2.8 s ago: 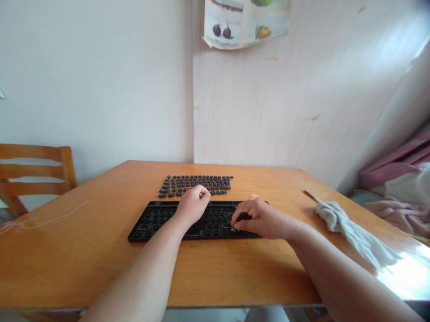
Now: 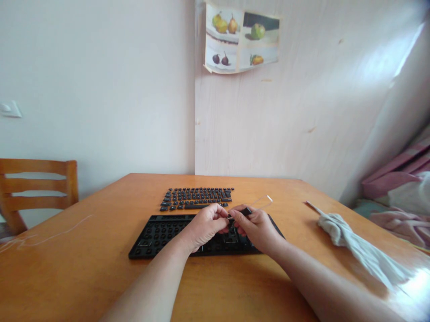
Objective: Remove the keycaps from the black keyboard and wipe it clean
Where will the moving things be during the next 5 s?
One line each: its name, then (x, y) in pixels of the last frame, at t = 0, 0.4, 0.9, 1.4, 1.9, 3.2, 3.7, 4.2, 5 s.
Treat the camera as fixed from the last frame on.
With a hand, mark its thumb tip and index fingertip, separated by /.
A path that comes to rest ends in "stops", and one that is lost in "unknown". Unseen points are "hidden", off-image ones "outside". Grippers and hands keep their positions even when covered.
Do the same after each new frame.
wire keycap puller with black handle: (246, 211) (255, 204) (240, 218) (251, 202) (245, 199) (238, 200) (269, 190) (281, 198) (274, 196)
black keycap: (228, 219) (224, 220) (227, 216) (239, 203) (236, 202) (230, 204) stops
left hand: (232, 220)/(228, 219) (228, 217)/(224, 213) (227, 215)/(225, 210) (211, 204)/(211, 203) (199, 196)/(199, 198) (203, 198)/(203, 201) (204, 199)/(204, 202) (208, 203)/(207, 206) (229, 209)/(228, 212)
right hand: (234, 213)/(231, 218) (245, 202)/(240, 206) (230, 221)/(227, 217) (242, 207)/(241, 206) (238, 205)/(238, 203) (234, 204)/(234, 204) (266, 192)/(262, 196) (280, 193)/(273, 202) (265, 196)/(263, 198)

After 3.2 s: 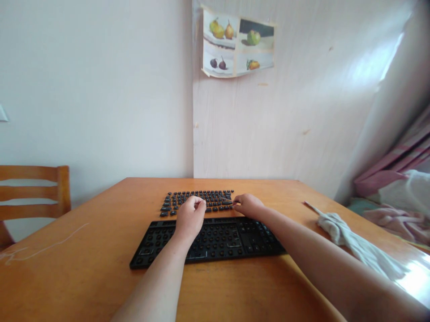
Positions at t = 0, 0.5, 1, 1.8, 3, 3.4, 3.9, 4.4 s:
wire keycap puller with black handle: (239, 202) (269, 191) (281, 199) (274, 198) (264, 207) (264, 208) (264, 209) (262, 212)
left hand: (204, 202)/(204, 205) (206, 203)/(205, 206) (210, 207)/(209, 210) (231, 212)/(230, 215) (235, 222)/(233, 221) stops
right hand: (235, 207)/(235, 206) (266, 194)/(263, 198) (280, 195)/(274, 204) (266, 198)/(263, 200) (259, 210)/(258, 216) (258, 209)/(261, 218) (256, 212)/(262, 221) (254, 215)/(260, 225)

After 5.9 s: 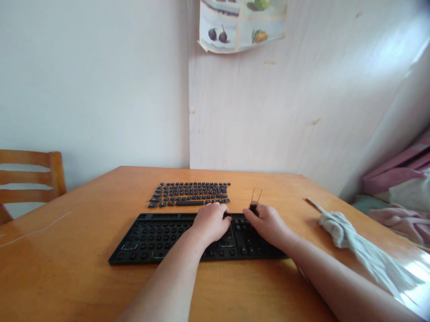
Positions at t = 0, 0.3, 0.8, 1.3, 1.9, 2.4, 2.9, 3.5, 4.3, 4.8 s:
wire keycap puller with black handle: (253, 207) (256, 207) (270, 199) (266, 202) (260, 209) (253, 211) (254, 193) (256, 189) (253, 208) (249, 209)
black keycap: (247, 221) (249, 221) (253, 213) (247, 210) (240, 211) (239, 207) (247, 194) stops
left hand: (230, 218)/(229, 217) (231, 218)/(229, 217) (230, 218)/(229, 217) (243, 215)/(244, 205) (239, 216)/(239, 205) (235, 209)/(234, 200) (220, 205)/(224, 202) (221, 206)/(225, 203) stops
right hand: (245, 211)/(251, 219) (249, 210)/(251, 218) (258, 201)/(260, 211) (254, 200)/(256, 208) (250, 209)/(244, 203) (245, 210)/(240, 207) (251, 197)/(248, 195) (250, 192)/(248, 191) (244, 215)/(246, 216) (240, 215)/(243, 218)

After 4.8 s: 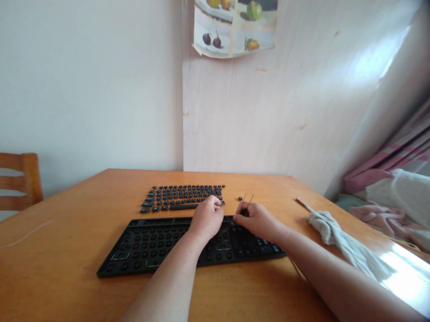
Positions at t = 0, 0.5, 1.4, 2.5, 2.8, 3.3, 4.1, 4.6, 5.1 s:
wire keycap puller with black handle: (245, 211) (246, 208) (253, 200) (245, 214) (257, 197) (254, 197) stops
black keycap: (237, 224) (239, 223) (238, 211) (232, 210) (244, 195) (245, 197) stops
left hand: (217, 210)/(221, 208) (218, 211)/(222, 208) (230, 212)/(233, 207) (231, 213)/(231, 203) (225, 207)/(224, 202) (222, 207)/(221, 204) stops
right hand: (236, 218)/(239, 220) (240, 215)/(243, 222) (242, 202)/(245, 208) (235, 217)/(233, 211) (246, 200)/(244, 197) stops

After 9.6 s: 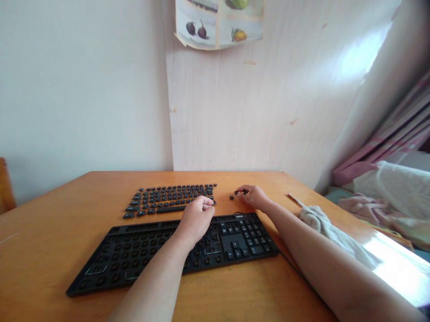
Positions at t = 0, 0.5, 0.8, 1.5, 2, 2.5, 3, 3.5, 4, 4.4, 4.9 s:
wire keycap puller with black handle: (245, 192) (245, 194) (244, 194) (244, 195) (244, 196) (244, 195) (244, 195) (244, 196) (251, 182) (238, 201) (230, 207)
right hand: (238, 195)/(237, 193) (238, 198)/(237, 196) (238, 198)/(237, 197) (239, 199)/(237, 197) (239, 199)/(237, 197) (238, 199)/(236, 197) (238, 199)/(236, 196) (238, 199)/(237, 197) (241, 185)/(237, 187) (227, 209)/(229, 210) (220, 215)/(224, 219)

